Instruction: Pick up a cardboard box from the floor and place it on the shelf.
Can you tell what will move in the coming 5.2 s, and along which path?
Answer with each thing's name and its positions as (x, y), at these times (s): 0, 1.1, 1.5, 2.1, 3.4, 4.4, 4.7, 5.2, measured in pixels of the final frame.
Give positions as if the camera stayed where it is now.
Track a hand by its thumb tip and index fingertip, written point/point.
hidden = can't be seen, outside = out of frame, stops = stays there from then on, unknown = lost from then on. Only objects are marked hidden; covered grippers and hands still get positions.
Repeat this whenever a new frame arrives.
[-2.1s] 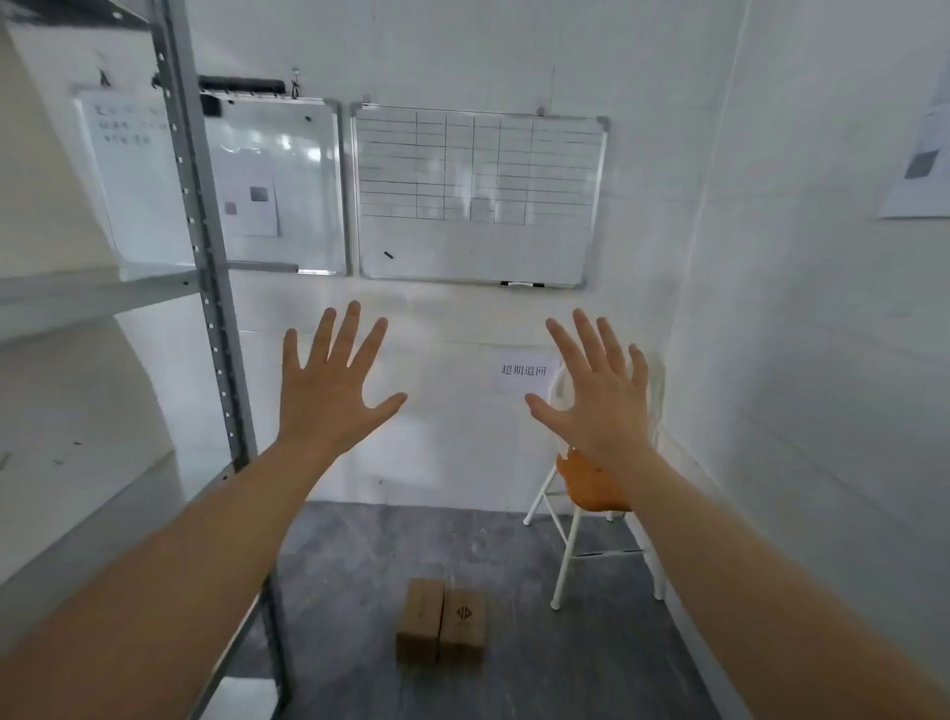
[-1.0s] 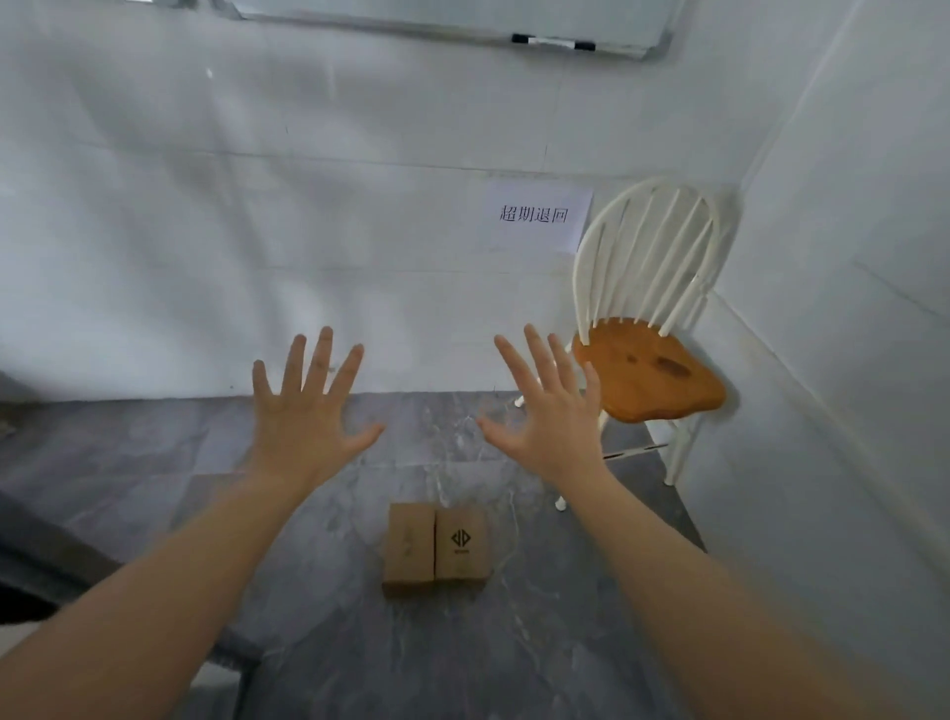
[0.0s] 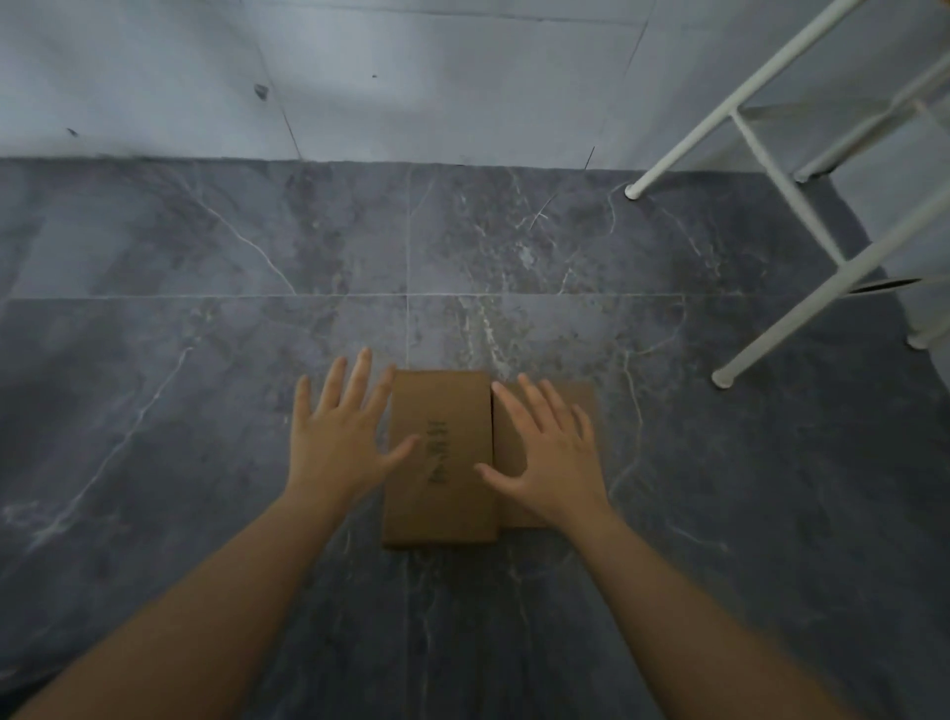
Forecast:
brown cardboard box with pink note: (439, 457) (385, 325) hidden hidden hidden hidden hidden hidden
left hand: (421, 433)/(387, 374) (360, 261)/(323, 227) unknown
right hand: (478, 461)/(498, 376) (357, 313)/(520, 184) unknown

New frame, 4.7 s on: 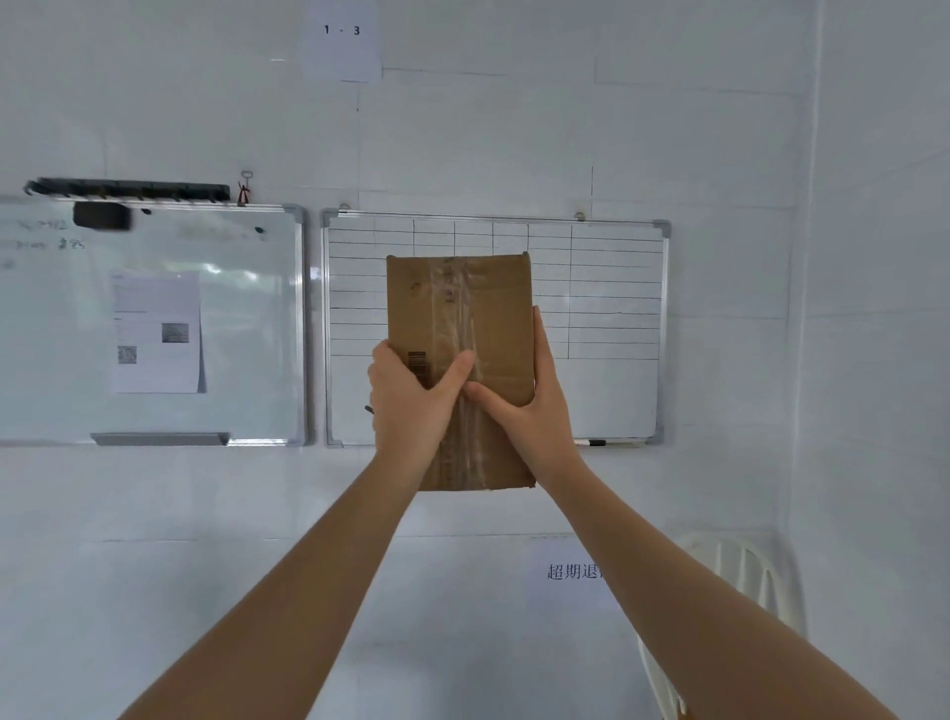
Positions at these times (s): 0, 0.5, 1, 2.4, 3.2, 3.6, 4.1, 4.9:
brown cardboard box with pink note: (462, 371) (457, 361) (466, 397) (385, 409) hidden hidden hidden hidden
left hand: (474, 348)/(414, 340) (450, 347)/(383, 318) (420, 351)/(418, 343) (341, 363)/(322, 325) unknown
right hand: (461, 382)/(529, 306) (504, 358)/(530, 321) (484, 372)/(498, 349) (435, 361)/(432, 326) unknown

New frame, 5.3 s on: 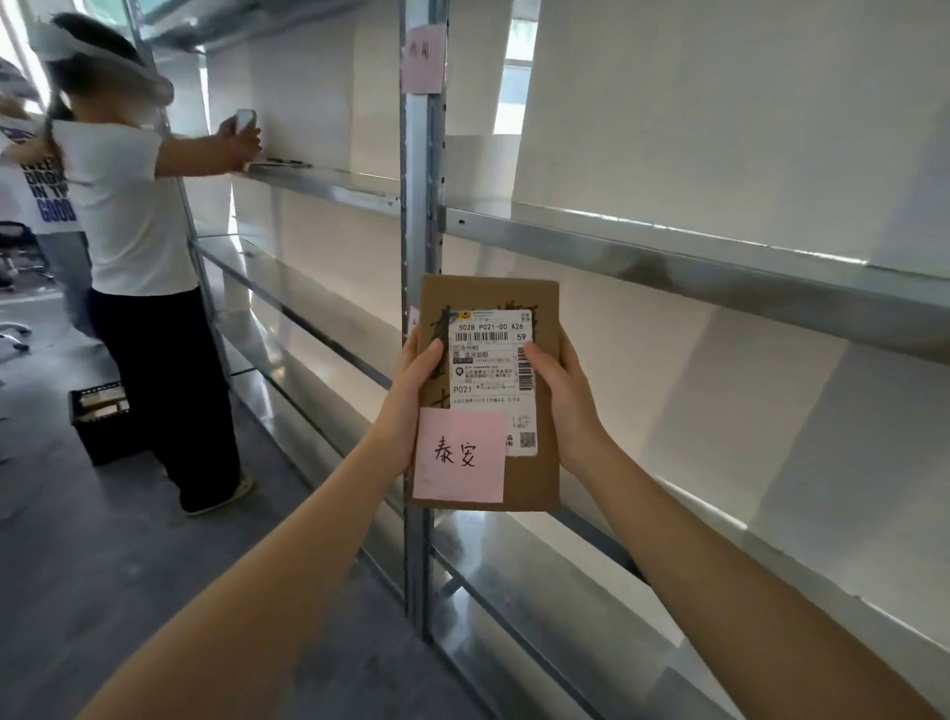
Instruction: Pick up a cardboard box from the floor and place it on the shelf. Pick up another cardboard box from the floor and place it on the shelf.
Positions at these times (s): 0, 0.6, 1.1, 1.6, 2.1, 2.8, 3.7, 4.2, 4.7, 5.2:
brown cardboard box with pink note: (487, 392) (490, 401) (483, 407) (479, 397) (507, 398) (518, 389) hidden hidden hidden hidden
left hand: (444, 345)/(451, 334) (472, 357)/(483, 370) (474, 361)/(477, 373) (502, 358)/(520, 344) (506, 371)/(519, 358) (503, 380)/(514, 352) outside unknown
right hand: (519, 346)/(530, 318) (514, 363)/(524, 363) (510, 370)/(508, 382) (469, 366)/(500, 359) (488, 423)/(516, 407) (542, 414)/(567, 383) unknown

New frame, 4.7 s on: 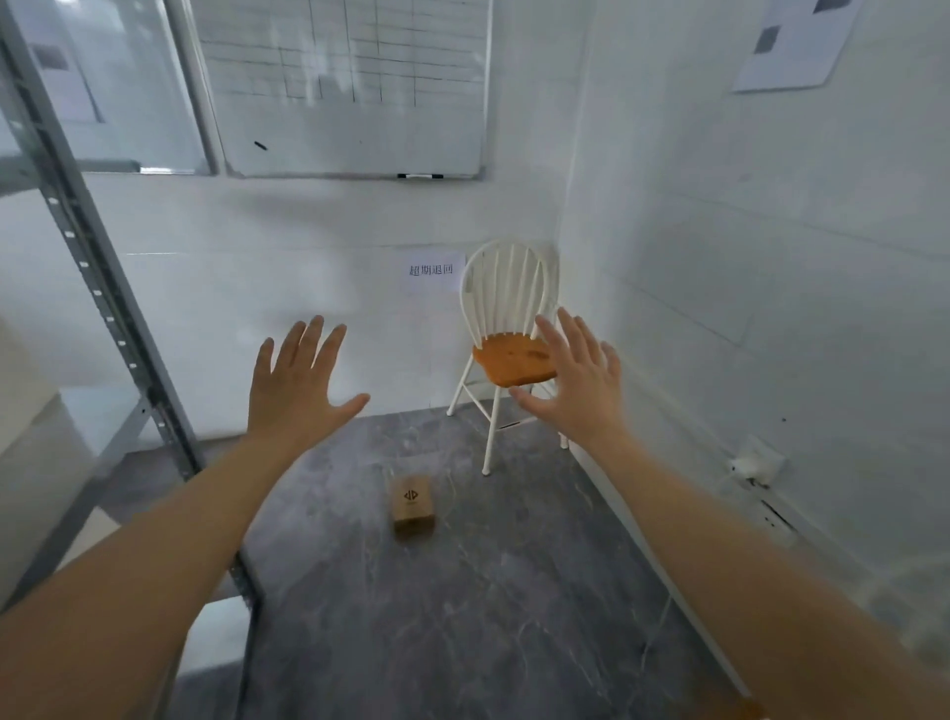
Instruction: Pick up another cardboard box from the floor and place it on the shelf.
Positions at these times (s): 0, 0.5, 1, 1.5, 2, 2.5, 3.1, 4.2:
cardboard box with black logo and green print: (413, 503) (413, 503) (413, 503) (413, 503) (411, 502) (410, 479) (384, 260) (377, 101)
left hand: (364, 389)/(335, 320) (386, 323)/(372, 280) (383, 322)/(370, 297) (388, 426)/(378, 413) (407, 494)/(390, 499) (406, 472)/(395, 474) (370, 254)/(367, 257) (353, 83)/(348, 76)
right hand: (511, 384)/(541, 312) (462, 317)/(479, 274) (431, 308)/(443, 285) (414, 422)/(424, 402) (411, 501)/(431, 483) (409, 477)/(431, 458) (393, 258)/(413, 243) (402, 96)/(409, 90)

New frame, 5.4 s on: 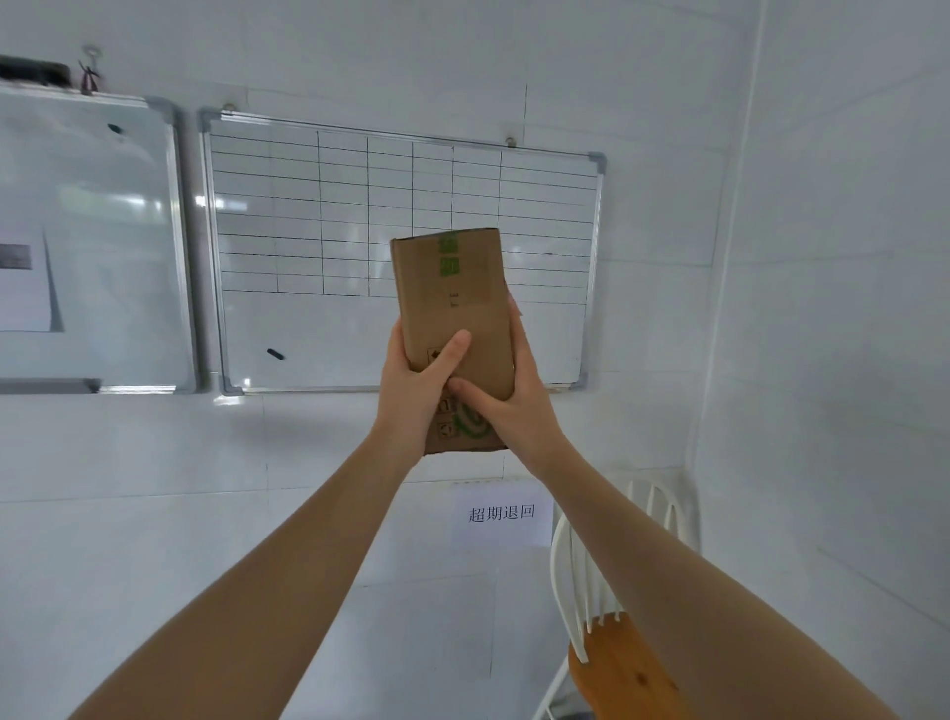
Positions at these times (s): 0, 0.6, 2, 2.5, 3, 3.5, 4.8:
cardboard box with black logo and green print: (454, 340) (433, 351) (410, 371) (318, 415) hidden hidden hidden
left hand: (463, 327)/(436, 309) (410, 343)/(405, 327) (331, 354)/(322, 321) (196, 415)/(152, 362) unknown
right hand: (448, 374)/(502, 295) (470, 360)/(487, 341) (462, 364)/(481, 321) (359, 394)/(368, 333) unknown

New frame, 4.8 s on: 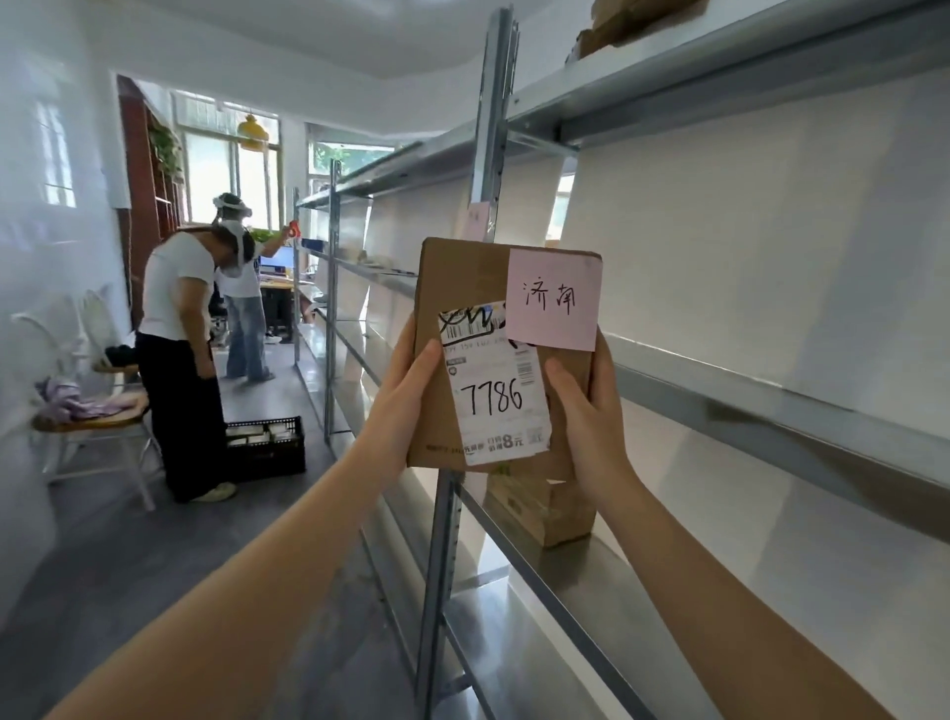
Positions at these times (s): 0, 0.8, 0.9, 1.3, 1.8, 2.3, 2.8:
cardboard box with black logo and green print: (503, 358) (481, 287) (495, 288) (531, 303) (521, 302) (515, 296) (539, 300)
left hand: (439, 339)/(427, 312) (451, 268)/(466, 269) (466, 268)/(483, 272) (498, 258)/(515, 273) (501, 262)/(517, 274) (500, 300)/(525, 273) (528, 302)/(540, 264)
right hand: (548, 360)/(576, 313) (493, 277)/(521, 262) (509, 274)/(529, 264) (551, 274)/(555, 288) (528, 238)/(541, 237) (513, 297)/(535, 271) (545, 298)/(573, 270)

